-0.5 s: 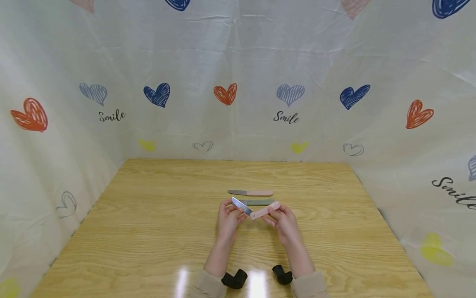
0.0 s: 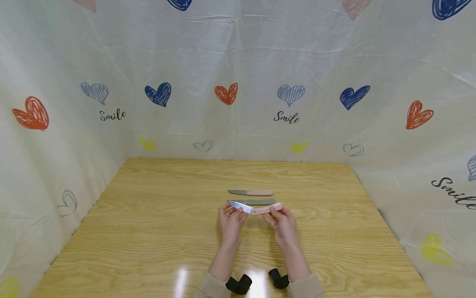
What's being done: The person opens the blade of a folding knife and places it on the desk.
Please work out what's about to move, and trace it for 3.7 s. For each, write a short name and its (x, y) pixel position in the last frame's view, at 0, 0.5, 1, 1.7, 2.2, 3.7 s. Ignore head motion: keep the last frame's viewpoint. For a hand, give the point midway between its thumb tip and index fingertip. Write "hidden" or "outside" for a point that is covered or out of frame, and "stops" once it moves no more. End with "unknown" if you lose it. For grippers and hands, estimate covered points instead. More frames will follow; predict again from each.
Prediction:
left hand: (234, 208) (234, 209) (234, 209) (232, 209) (231, 211) (231, 220)
right hand: (270, 208) (271, 208) (271, 208) (271, 210) (276, 212) (274, 217)

